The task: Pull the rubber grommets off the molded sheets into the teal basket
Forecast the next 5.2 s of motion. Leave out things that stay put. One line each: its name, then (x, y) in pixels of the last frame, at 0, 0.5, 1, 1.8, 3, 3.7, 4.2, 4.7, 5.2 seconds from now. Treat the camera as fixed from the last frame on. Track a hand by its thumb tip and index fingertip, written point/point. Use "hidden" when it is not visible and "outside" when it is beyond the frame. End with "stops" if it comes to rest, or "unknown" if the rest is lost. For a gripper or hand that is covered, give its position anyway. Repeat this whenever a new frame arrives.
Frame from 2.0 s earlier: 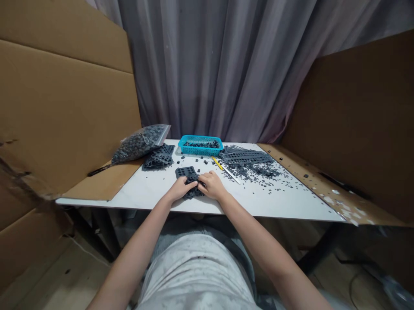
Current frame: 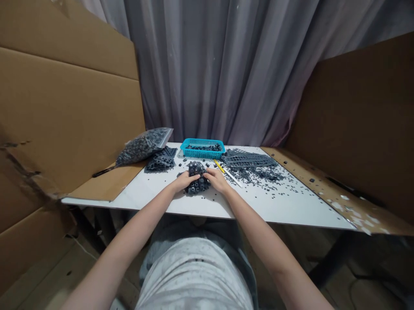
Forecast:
black molded rubber grommet sheet: (196, 179) (194, 176) (196, 177) (197, 184) (195, 181) (194, 154) (191, 184) (192, 176) (190, 176)
left hand: (202, 176)/(202, 174) (197, 165)/(200, 172) (197, 165)/(197, 167) (201, 174)/(199, 177) (199, 167)/(199, 171) (198, 142)/(199, 140) (198, 179)/(196, 184) unknown
right hand: (203, 173)/(210, 179) (202, 164)/(203, 173) (203, 166)/(208, 171) (200, 177)/(206, 180) (201, 168)/(203, 174) (200, 148)/(201, 150) (195, 183)/(199, 188) (194, 160)/(192, 162) (203, 157)/(203, 166)

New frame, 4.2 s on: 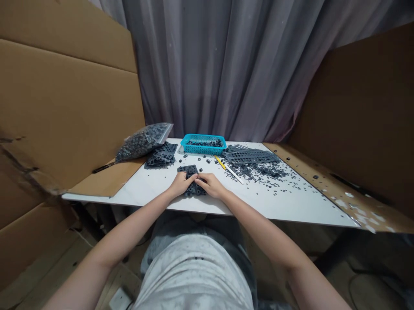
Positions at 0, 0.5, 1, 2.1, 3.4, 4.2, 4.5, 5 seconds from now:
black molded rubber grommet sheet: (191, 181) (192, 172) (190, 173) (196, 174) hidden (195, 178) (196, 177) (201, 182)
teal plastic basket: (204, 144) (204, 144) (204, 144) (204, 144) (201, 145) (209, 152) (207, 153) (211, 150)
right hand: (195, 180)/(199, 185) (194, 156)/(192, 158) (203, 153)/(203, 162) (218, 148)/(211, 152) (210, 150)/(211, 147) (189, 150)/(190, 151) (212, 150)/(209, 150) (277, 191)/(277, 192)

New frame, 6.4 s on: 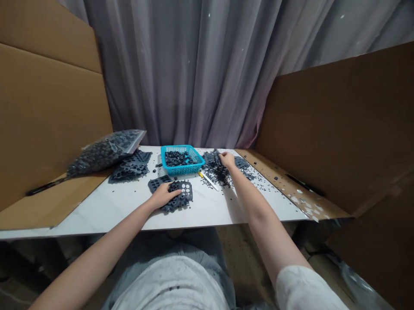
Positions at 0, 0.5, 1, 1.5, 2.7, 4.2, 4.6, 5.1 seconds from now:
black molded rubber grommet sheet: (173, 194) (173, 193) (171, 187) (173, 195) (170, 194) (166, 200) (165, 201) (166, 197)
left hand: (182, 190)/(181, 188) (182, 186)/(181, 182) (177, 174)/(176, 175) (175, 184)/(174, 185) (173, 188)/(173, 187) (175, 197)/(176, 195) (174, 192)/(171, 196) (166, 175)/(167, 183)
right hand: (215, 159)/(216, 157) (235, 171)/(235, 170) (228, 167)/(229, 165) (219, 161)/(220, 158) (218, 154)/(220, 153) (178, 196)/(179, 194) (174, 194)/(181, 199) (174, 175)/(178, 184)

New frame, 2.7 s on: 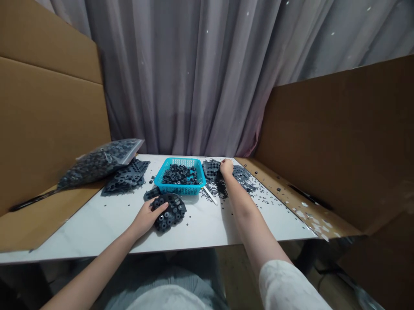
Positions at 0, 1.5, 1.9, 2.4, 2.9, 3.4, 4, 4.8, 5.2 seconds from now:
black molded rubber grommet sheet: (166, 209) (161, 217) (160, 218) (161, 214) (167, 213) (167, 218) (162, 209) (165, 214) (164, 215)
left hand: (169, 203)/(169, 201) (171, 215)/(172, 211) (170, 207)/(166, 213) (162, 189)/(163, 197) (167, 199)/(169, 200) (172, 206)/(170, 209) (162, 190)/(167, 188) (161, 193)/(167, 190) (162, 197)/(168, 194)
right hand: (218, 164)/(219, 162) (174, 213)/(176, 210) (170, 210)/(177, 216) (170, 189)/(175, 198) (176, 194)/(179, 199) (171, 209)/(178, 211) (170, 186)/(167, 192) (165, 199)/(169, 192) (160, 203)/(175, 202)

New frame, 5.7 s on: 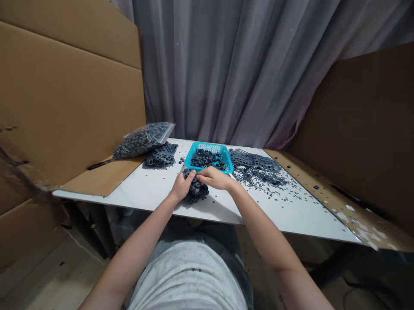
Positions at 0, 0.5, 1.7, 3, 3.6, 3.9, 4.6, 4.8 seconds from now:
black molded rubber grommet sheet: (195, 187) (192, 187) (194, 188) (174, 146) (178, 186) (178, 186) (188, 191) (189, 191)
left hand: (196, 172)/(195, 181) (190, 167)/(190, 174) (196, 171)/(196, 176) (186, 139)/(180, 135) (194, 183)/(194, 188) (197, 185)/(196, 190) (196, 175)/(194, 181) unknown
right hand: (197, 178)/(205, 184) (196, 169)/(202, 178) (196, 173)/(202, 183) (188, 141)/(191, 139) (196, 188)/(201, 187) (196, 192)/(201, 194) (198, 180)/(204, 186) (201, 176)/(207, 184)

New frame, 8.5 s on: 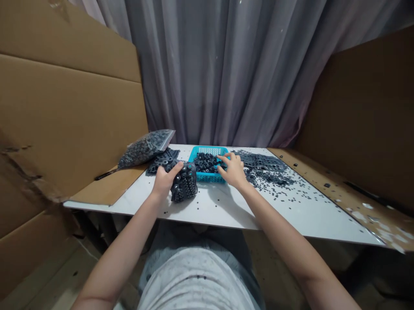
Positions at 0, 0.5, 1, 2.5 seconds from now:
black molded rubber grommet sheet: (182, 181) (194, 178) (192, 186) (192, 180)
left hand: (182, 161)/(180, 164) (204, 170)/(201, 176) (202, 182)/(198, 184) (201, 182)/(199, 181)
right hand: (217, 166)/(215, 159) (200, 181)/(207, 180) (196, 188)/(203, 194) (200, 189)/(207, 193)

